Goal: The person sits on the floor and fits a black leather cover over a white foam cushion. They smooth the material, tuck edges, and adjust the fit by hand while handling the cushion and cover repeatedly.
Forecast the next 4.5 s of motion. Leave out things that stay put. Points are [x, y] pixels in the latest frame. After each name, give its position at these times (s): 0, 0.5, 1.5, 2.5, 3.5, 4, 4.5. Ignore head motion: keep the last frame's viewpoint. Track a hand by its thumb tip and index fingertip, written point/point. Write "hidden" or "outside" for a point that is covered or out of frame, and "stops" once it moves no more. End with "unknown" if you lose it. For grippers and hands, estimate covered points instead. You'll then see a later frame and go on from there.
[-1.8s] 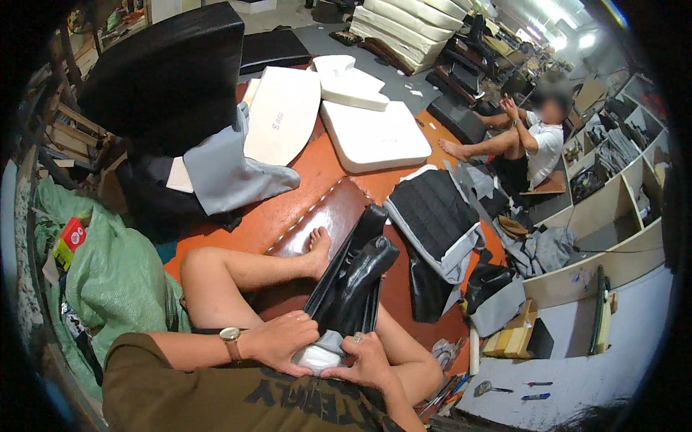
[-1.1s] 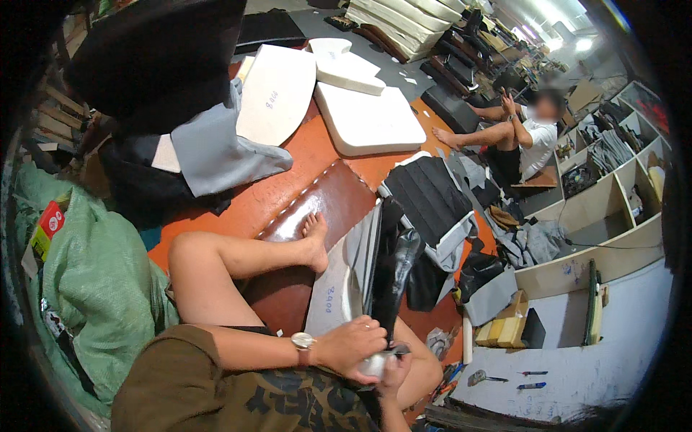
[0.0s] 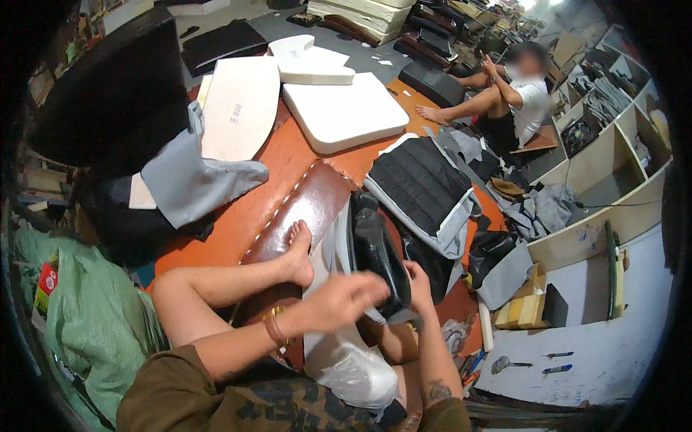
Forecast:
black leather cover with grey backing: [373, 254] [372, 265] [370, 248] [376, 244] [383, 259] [358, 249] [380, 255]
scissors: hidden hidden [459, 339] [454, 338] [497, 347] [522, 353] [535, 282]
small crumpled clear plastic scrap: [454, 334] [454, 334] [454, 334] [448, 334] [481, 359] [479, 336] [476, 306]
left hand: [377, 293]/[381, 289] [350, 203]/[340, 214] [329, 251]/[342, 225] [386, 288]/[395, 258] [390, 326]/[397, 315] [380, 248]/[374, 247] [387, 239]/[363, 241]
right hand: [402, 265]/[399, 265] [375, 213]/[365, 220] [461, 320]/[461, 321] [441, 336]/[450, 334] [500, 331]/[503, 330] [512, 343]/[514, 345] [526, 299]/[532, 282]

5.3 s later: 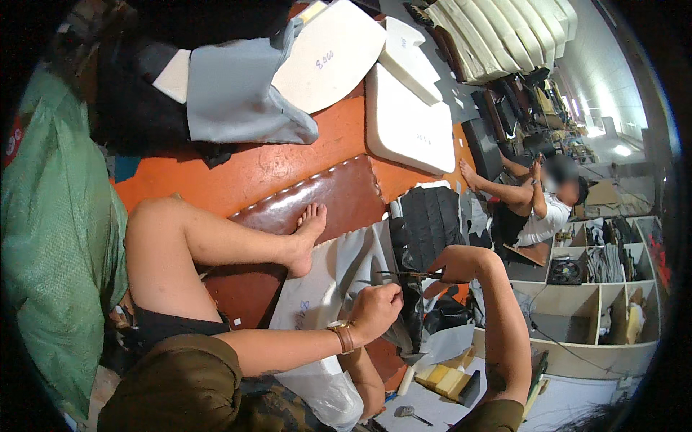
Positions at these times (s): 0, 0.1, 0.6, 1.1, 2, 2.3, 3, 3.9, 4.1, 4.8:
black leather cover with grey backing: [384, 283] [382, 281] [383, 283] [387, 280] [390, 285] [392, 281] [396, 288] [401, 301] [388, 304] [361, 304]
curved white foam cushion: [308, 319] [308, 319] [308, 319] [308, 319] [308, 319] [308, 319] [308, 319] [308, 319] [308, 319] [298, 358]
scissors: [416, 274] [412, 275] [414, 279] [444, 290] [375, 413] stops
left hand: [402, 295]/[398, 295] [400, 296]/[396, 297] [400, 304]/[395, 304] [385, 315]/[384, 312] [390, 324]/[407, 310] [367, 334]/[374, 326] [355, 345]/[358, 337] [349, 349]/[360, 347] [338, 367]/[345, 363] [302, 419]/[313, 376]
right hand: [426, 300]/[434, 283] [425, 302]/[433, 284] [424, 309]/[427, 283] [444, 313]/[446, 286] [393, 356]/[411, 346] [361, 333]/[395, 316] [360, 326]/[385, 318] [380, 360]/[380, 356] [363, 367]/[364, 366] [338, 377]/[335, 376]

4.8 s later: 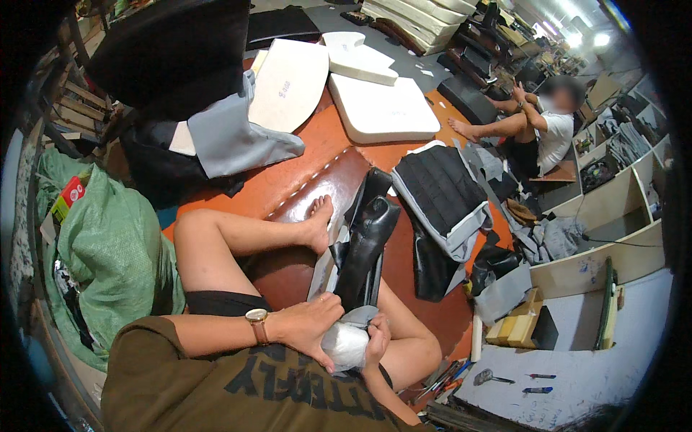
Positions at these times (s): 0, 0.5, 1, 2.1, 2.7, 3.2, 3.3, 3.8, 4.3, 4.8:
black leather cover with grey backing: [362, 246] [368, 228] [378, 242] [367, 225] [380, 226] [376, 240] [372, 244] [363, 260] [359, 271] [356, 273]
curved white foam cushion: [330, 319] [311, 304] [314, 313] [343, 284] [343, 284] [353, 307] [353, 314] [344, 327] [337, 343] [332, 328]
thin translucent plastic sheet: [346, 346] [336, 293] [343, 297] [330, 315] [330, 315] [335, 329] [335, 335] [332, 343] [328, 353] [331, 329]
left hand: [331, 368]/[333, 320] [327, 311]/[329, 269] [336, 310]/[335, 268] [342, 271]/[333, 258] [363, 283]/[341, 277] [318, 332]/[333, 300] [317, 335]/[331, 307] [319, 344]/[325, 324] [313, 349]/[314, 330] [306, 347]/[308, 332]
right hand: [369, 329]/[367, 329] [364, 276]/[352, 271] [372, 281]/[360, 282] [368, 286]/[371, 276] [361, 310]/[368, 299] [343, 346]/[363, 319] [340, 349]/[365, 325] [330, 351]/[358, 345] [325, 357]/[353, 350] [325, 355]/[351, 357]

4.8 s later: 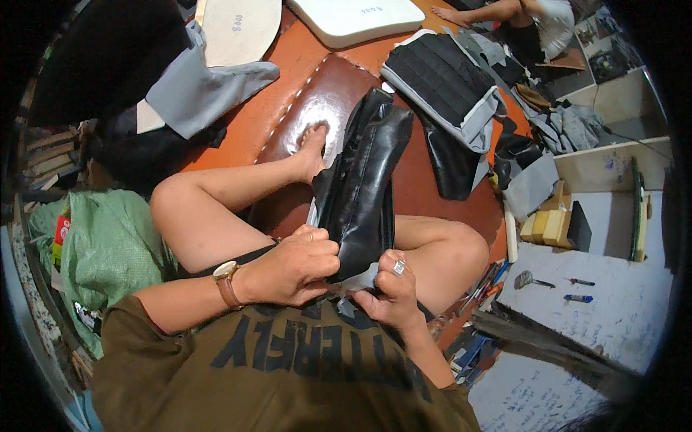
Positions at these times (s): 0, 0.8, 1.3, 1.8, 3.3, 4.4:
black leather cover with grey backing: [362, 189] [353, 119] [363, 128] [361, 135] [341, 185] [402, 217]
curved white foam cushion: [344, 269] [328, 242] [344, 212] [353, 202] hidden [314, 222]
thin translucent plastic sheet: [349, 263] [341, 211] [350, 231] [346, 245] hidden hidden
left hand: [327, 291]/[322, 275] [357, 168]/[328, 165] [351, 231]/[337, 189] [360, 224]/[328, 195] [311, 295]/[280, 284] [382, 305]/[385, 290]
right hand: [351, 294]/[380, 290] [362, 171]/[368, 163] [369, 237]/[383, 193] [365, 225]/[399, 216] [321, 296]/[349, 297] [417, 255]/[446, 242]

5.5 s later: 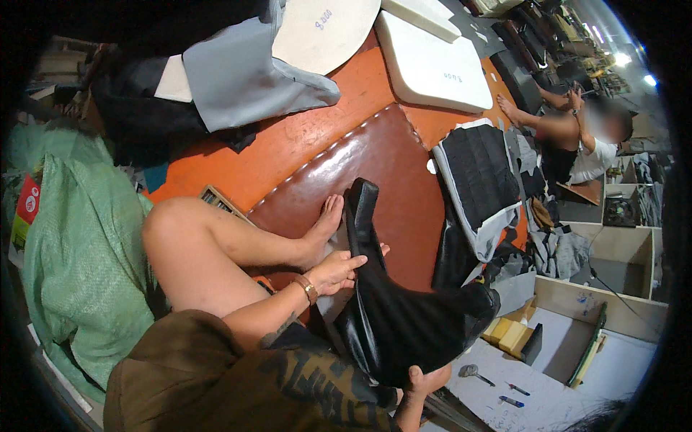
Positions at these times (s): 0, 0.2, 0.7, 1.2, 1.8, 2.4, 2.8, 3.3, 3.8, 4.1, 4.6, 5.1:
black leather cover with grey backing: [402, 319] [406, 316] [403, 295] [477, 340] [380, 168] [424, 235] [396, 232] [411, 243] [370, 281] [339, 273] [295, 222] [283, 235]
curved white foam cushion: [341, 302] [340, 301] [347, 305] [385, 336] [335, 259] [359, 310] [340, 315] [349, 339] [346, 320] [316, 315] [282, 260] [271, 278]
left hand: [363, 258]/[372, 261] [361, 264]/[370, 262] [364, 246]/[360, 255] [315, 170]/[326, 183] [349, 315]/[351, 245] [376, 272]/[373, 242] [386, 192]/[387, 200] [382, 292]/[372, 281] [304, 390]/[288, 385] [259, 342]/[259, 342] [194, 227]/[193, 213] [217, 281]/[191, 214]
right hand: [410, 368]/[441, 344] [412, 365]/[439, 345] [413, 339]/[441, 328] [517, 397]/[531, 363] [368, 248]/[367, 249] [454, 235]/[448, 219] [431, 234]/[425, 228] [396, 306]/[406, 307] [340, 382]/[346, 379] [309, 355]/[313, 349] [298, 260]/[332, 232] [299, 292]/[297, 290]

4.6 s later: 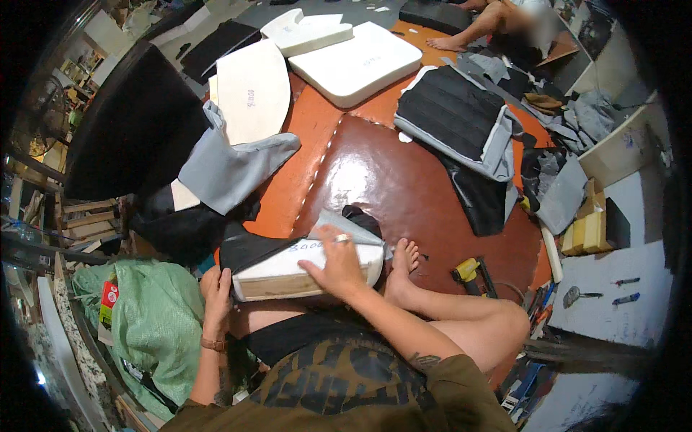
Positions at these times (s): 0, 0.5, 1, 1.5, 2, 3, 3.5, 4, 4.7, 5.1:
black leather cover with grey backing: [292, 238] [296, 254] [301, 248] [342, 204] [360, 141] [361, 146] [349, 78] [345, 94] [362, 107] [357, 115]
curved white foam cushion: [297, 270] [300, 289] [304, 283] [351, 252] [378, 206] [392, 229] [378, 160] [372, 169] [384, 193] [380, 199]
left hand: [227, 273]/[227, 268] [250, 300]/[224, 267] [238, 269]/[233, 261] [275, 253]/[280, 244] [398, 234]/[352, 172] [379, 224]/[366, 212] [355, 114]/[344, 103] [341, 148]/[343, 138] [366, 166]/[363, 160] [362, 192]/[350, 176]
right hand: [305, 263]/[316, 229] [334, 294]/[333, 294] [382, 241]/[389, 240] [438, 193]/[433, 188] [356, 172]/[397, 137] [407, 216]/[410, 199] [402, 112]/[397, 104] [403, 135]/[398, 129] [394, 176]/[395, 152] [396, 186]/[405, 162]

